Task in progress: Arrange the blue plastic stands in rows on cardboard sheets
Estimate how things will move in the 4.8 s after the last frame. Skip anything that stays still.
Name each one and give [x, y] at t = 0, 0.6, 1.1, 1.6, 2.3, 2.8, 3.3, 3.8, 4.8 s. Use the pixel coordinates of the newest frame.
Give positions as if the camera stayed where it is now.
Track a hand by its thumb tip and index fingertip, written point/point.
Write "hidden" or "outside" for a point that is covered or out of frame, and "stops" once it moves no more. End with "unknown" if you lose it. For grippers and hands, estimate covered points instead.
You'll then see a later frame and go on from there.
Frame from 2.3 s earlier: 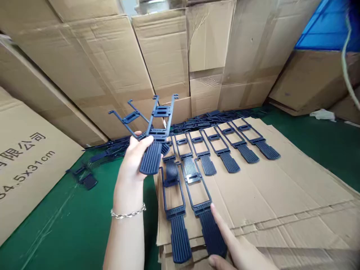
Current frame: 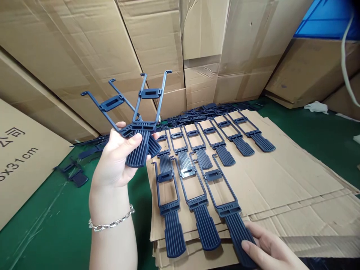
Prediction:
blue plastic stand: [145, 126] [149, 127] [170, 135] [207, 165] [257, 204] [254, 204] [247, 198] [244, 198] [244, 194]
blue plastic stand: [125, 129] [131, 130] [152, 133] [190, 151] [183, 155] [166, 143] [169, 141] [187, 153] [197, 159]
left hand: [145, 136]/[128, 126] [150, 136]/[133, 126] [170, 145]/[154, 131] [204, 177]/[191, 145] [193, 169]/[183, 151] [174, 152]/[165, 139] [177, 148]/[167, 138] [191, 158]/[186, 151] [200, 162]/[196, 158]

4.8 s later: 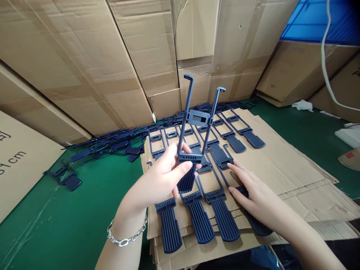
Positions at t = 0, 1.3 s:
blue plastic stand: [190, 157] [264, 182]
left hand: [193, 159]/[190, 156] [145, 153]/[144, 160]
right hand: [231, 185]/[227, 165] [269, 168]/[262, 160]

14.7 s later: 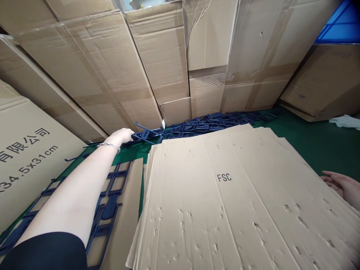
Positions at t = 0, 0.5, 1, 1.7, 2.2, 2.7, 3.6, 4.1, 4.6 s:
blue plastic stand: hidden hidden hidden hidden hidden hidden hidden [172, 128] [183, 165]
blue plastic stand: hidden [157, 131] [174, 125] [156, 120] [153, 124] [120, 137] [103, 149] [96, 147] [87, 146]
blue plastic stand: [141, 136] [153, 127] [170, 119] [166, 106] [167, 108] [65, 134] [55, 148] [45, 151] [33, 154]
blue plastic stand: hidden hidden hidden hidden hidden [33, 106] [28, 129] [13, 136] outside
left hand: [134, 141]/[133, 139] [150, 132]/[149, 130] [165, 122]/[166, 120] [163, 112]/[166, 110] [166, 114]/[169, 110] [98, 131]/[81, 118] [82, 146]/[71, 135] unknown

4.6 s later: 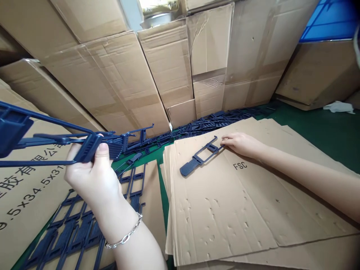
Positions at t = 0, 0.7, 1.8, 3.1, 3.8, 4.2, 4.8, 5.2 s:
blue plastic stand: [199, 159] [201, 162] [184, 169] stops
blue plastic stand: [125, 141] [138, 141] [146, 143] [210, 113] [224, 169] [208, 169] [200, 168] [198, 165]
blue plastic stand: [88, 149] [107, 144] [119, 143] [139, 150] [121, 145] [119, 149] [129, 144] [139, 140]
blue plastic stand: [65, 140] [85, 139] [91, 134] [178, 174] [146, 128] [140, 131] [151, 129] [164, 130]
left hand: [110, 145]/[97, 132] [126, 142]/[111, 131] [137, 143]/[126, 131] [150, 157]/[152, 140] [126, 140]/[126, 136] [123, 145]/[123, 141] [134, 142]/[133, 138] [143, 139]/[144, 134]
right hand: [225, 145]/[221, 146] [191, 193]/[188, 174] [187, 173]/[184, 174] [228, 128]/[224, 126] [225, 156]/[218, 155] [201, 171]/[196, 160] [193, 169]/[185, 153] [191, 160]/[185, 146]

